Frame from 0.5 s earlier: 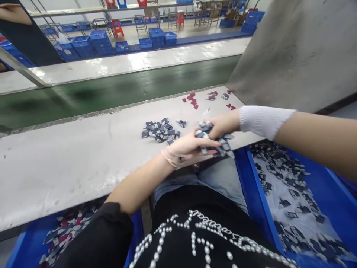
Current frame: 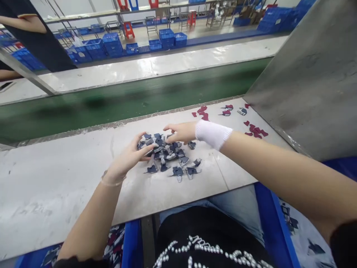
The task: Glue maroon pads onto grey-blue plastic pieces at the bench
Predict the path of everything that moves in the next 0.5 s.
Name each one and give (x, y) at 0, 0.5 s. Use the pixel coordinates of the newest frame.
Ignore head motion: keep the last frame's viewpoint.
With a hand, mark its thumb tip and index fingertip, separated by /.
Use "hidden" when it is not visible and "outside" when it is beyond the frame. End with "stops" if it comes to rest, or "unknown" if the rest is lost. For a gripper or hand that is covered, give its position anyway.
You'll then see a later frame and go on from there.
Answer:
left hand: (154, 144)/(148, 132) (273, 222)/(279, 221)
right hand: (164, 140)/(163, 132) (342, 215)/(336, 216)

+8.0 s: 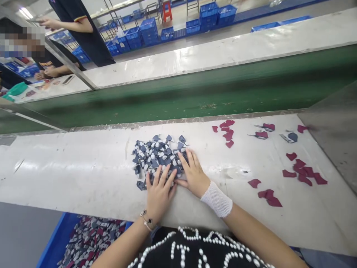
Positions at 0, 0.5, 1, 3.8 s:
clear glue bottle: (227, 173) (237, 171) (265, 169) (257, 191)
grey-blue plastic piece: hidden (197, 180) (222, 174) (220, 184)
left hand: (173, 183)/(176, 170) (197, 182)/(201, 177) (229, 174)/(224, 174) (224, 198)/(220, 181)
right hand: (176, 179)/(178, 153) (231, 177)/(238, 165) (263, 168)/(251, 158) (250, 196)/(245, 192)

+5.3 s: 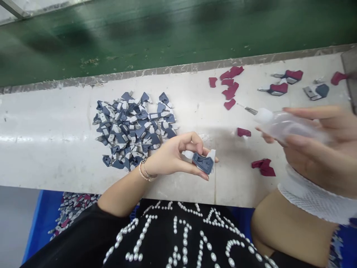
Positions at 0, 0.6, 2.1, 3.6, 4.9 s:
clear glue bottle: (287, 127) (214, 119) (209, 127) stops
grey-blue plastic piece: (203, 162) (201, 167) (162, 80) (200, 172) (199, 180)
maroon pad: (244, 132) hidden (236, 151) (203, 174) (200, 184)
left hand: (207, 185)/(198, 154) (207, 186)/(198, 159) (175, 79)/(163, 80) (207, 186)/(202, 174) (206, 199)/(198, 185)
right hand: (259, 133)/(272, 119) (204, 126)/(207, 112) (241, 150)/(239, 150) (206, 176)/(211, 178) (205, 182)/(204, 182)

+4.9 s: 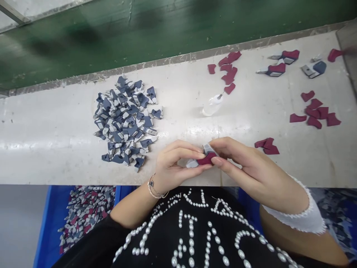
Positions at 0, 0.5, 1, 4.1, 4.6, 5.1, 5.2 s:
handful of grey-blue plastic pieces: (127, 123) (127, 123) (127, 123) (127, 123) (127, 123) (115, 118) (113, 116)
grey-blue plastic piece: (205, 155) (207, 159) (209, 163) (177, 102) (181, 91) stops
maroon pad: (206, 159) (208, 164) (210, 169) (177, 99) (181, 87) stops
left hand: (213, 172)/(205, 158) (215, 178)/(208, 162) (213, 184)/(208, 166) (186, 98)/(183, 101) (171, 86)/(164, 76) (151, 96)/(153, 86) (162, 89)/(164, 82)
right hand: (212, 155)/(210, 156) (210, 153)/(214, 163) (217, 161)/(216, 169) unknown

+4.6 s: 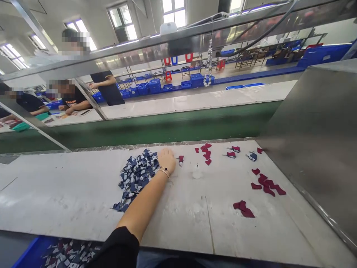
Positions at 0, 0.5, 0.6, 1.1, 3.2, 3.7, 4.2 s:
bunch of maroon pads: (206, 153) (206, 153) (206, 153) (207, 148) (220, 151) stops
grey-blue plastic piece: (252, 156) (252, 156) (252, 156) (252, 156) hidden (245, 152) (242, 153)
left hand: (176, 156)/(172, 150) (163, 161)/(165, 155) (170, 157)/(171, 154) (202, 149)/(201, 147) (162, 209)/(165, 190) (158, 199)/(161, 188) (155, 186)/(160, 181)

